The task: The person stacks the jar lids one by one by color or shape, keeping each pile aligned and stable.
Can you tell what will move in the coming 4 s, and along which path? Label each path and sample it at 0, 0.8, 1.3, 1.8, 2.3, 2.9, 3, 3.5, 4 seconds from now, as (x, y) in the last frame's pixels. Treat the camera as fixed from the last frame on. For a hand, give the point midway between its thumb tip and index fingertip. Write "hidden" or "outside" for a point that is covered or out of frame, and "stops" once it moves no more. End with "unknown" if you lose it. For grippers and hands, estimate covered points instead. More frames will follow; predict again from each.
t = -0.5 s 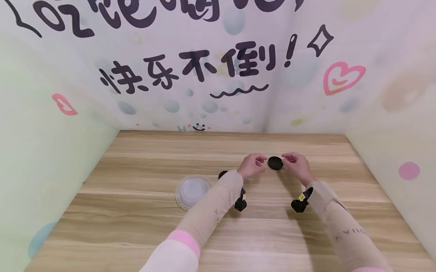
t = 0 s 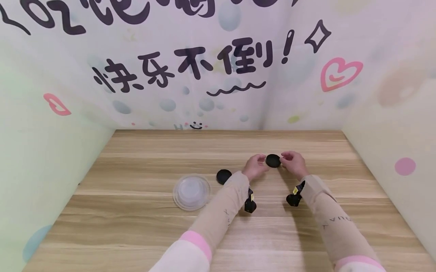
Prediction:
black jar lid: (273, 161) (273, 161) (270, 164) (266, 167) (263, 169) (263, 169) (262, 168) (258, 163) (247, 162)
left hand: (268, 162) (269, 164) (266, 165) (262, 167) (258, 166) (257, 166) (257, 165) (253, 160) (241, 158)
right hand: (280, 157) (279, 159) (276, 162) (271, 165) (268, 167) (268, 164) (267, 163) (263, 159) (253, 158)

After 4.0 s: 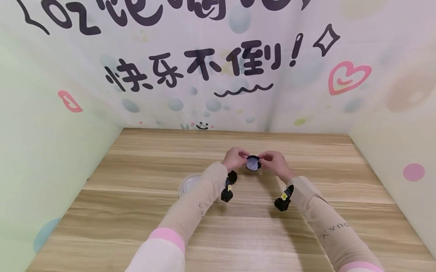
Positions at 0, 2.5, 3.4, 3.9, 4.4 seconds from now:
black jar lid: (253, 163) (229, 175) stops
right hand: (258, 159) (234, 170) stops

